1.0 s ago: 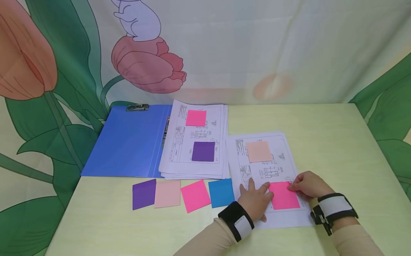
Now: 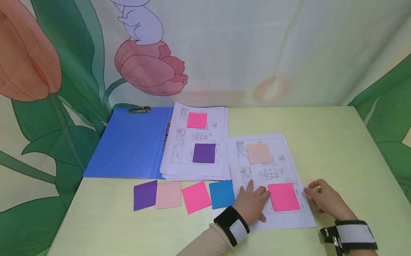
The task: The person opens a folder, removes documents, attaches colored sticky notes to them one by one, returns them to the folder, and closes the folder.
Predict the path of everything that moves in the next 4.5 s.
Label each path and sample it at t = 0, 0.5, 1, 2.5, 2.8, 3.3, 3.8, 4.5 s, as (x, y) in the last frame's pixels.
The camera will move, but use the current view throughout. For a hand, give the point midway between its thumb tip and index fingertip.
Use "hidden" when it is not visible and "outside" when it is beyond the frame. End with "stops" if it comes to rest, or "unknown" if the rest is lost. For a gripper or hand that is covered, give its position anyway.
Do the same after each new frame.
printed drawing sheet: (271, 180) (270, 180) (272, 178) (192, 143) stops
blue sticky note pad: (222, 194) (222, 194) (222, 194) (222, 194) (220, 188) (222, 216) (217, 233) (232, 235)
left hand: (256, 198) (256, 198) (229, 196) (227, 200) (229, 199) (219, 211) (214, 218) (226, 213)
right hand: (290, 181) (289, 197) (294, 193) (278, 207) (278, 208) (277, 207) (263, 203) (223, 220)

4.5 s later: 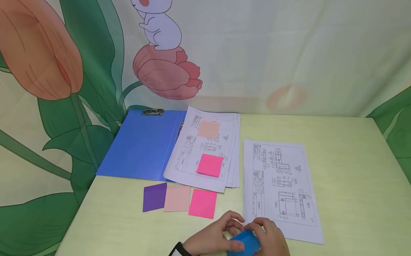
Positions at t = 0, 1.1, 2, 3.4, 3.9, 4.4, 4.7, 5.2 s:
blue sticky note pad: (244, 244) (249, 225) (232, 211) stops
blue sticky note: hidden (257, 214) (313, 198) (276, 181) (275, 160) stops
left hand: (236, 220) (240, 196) (220, 189) (256, 165) stops
right hand: (233, 227) (244, 201) (291, 186) (268, 169) (269, 157) stops

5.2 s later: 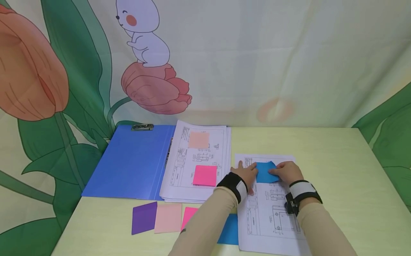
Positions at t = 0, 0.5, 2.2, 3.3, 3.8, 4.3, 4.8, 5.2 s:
peach sticky note pad: (168, 218) (168, 218) (169, 216) outside (227, 255) (159, 216) (163, 219) (163, 219)
peach sticky note: hidden hidden hidden hidden outside (299, 236) (255, 255) (281, 231)
left hand: (246, 176) (247, 175) (155, 208) (215, 242) (218, 224) (152, 197) (233, 222) (256, 205)
right hand: (261, 168) (251, 168) (285, 200) (211, 237) (232, 231) (283, 209) (247, 226) (272, 199)

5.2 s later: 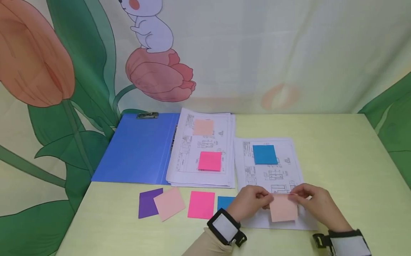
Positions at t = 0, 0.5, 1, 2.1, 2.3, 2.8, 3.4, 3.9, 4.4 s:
printed drawing sheet: (273, 182) (273, 182) (273, 182) (273, 182) (273, 182) (273, 182) (275, 180) (274, 177) (201, 148)
peach sticky note: (283, 208) (288, 196) (287, 196) (287, 198) (286, 199) (289, 195) stops
left hand: (260, 190) (257, 197) (261, 199) (260, 200) (260, 200) (260, 204) (262, 198) (235, 186) (176, 150)
right hand: (276, 185) (278, 182) (277, 182) (274, 182) (272, 182) (294, 189) (292, 197) (288, 193) (280, 202)

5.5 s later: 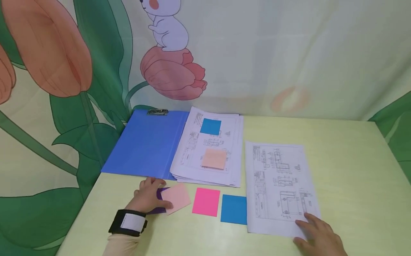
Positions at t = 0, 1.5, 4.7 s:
purple sticky note pad: (161, 200) (235, 228) (158, 194)
purple sticky note: hidden (239, 235) (279, 159)
left hand: (168, 188) (224, 212) (250, 164)
right hand: (280, 219) (235, 224) (274, 154)

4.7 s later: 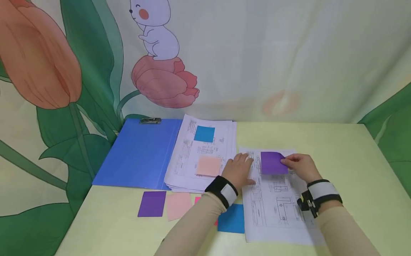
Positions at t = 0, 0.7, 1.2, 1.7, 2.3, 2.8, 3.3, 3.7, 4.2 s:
blue sticky note pad: (232, 219) (232, 219) (232, 219) (232, 219) (232, 219) (233, 220) (233, 233) (234, 236) (239, 240)
purple sticky note: (274, 163) (269, 166) (270, 167) (264, 167) (270, 168) stops
left hand: (245, 170) (241, 173) (246, 166) (248, 164) (247, 166) (224, 206) (218, 217) (223, 222) (228, 212)
right hand: (268, 159) (264, 162) (264, 162) (255, 161) (259, 164) (258, 163) (243, 174) (224, 219) (232, 221)

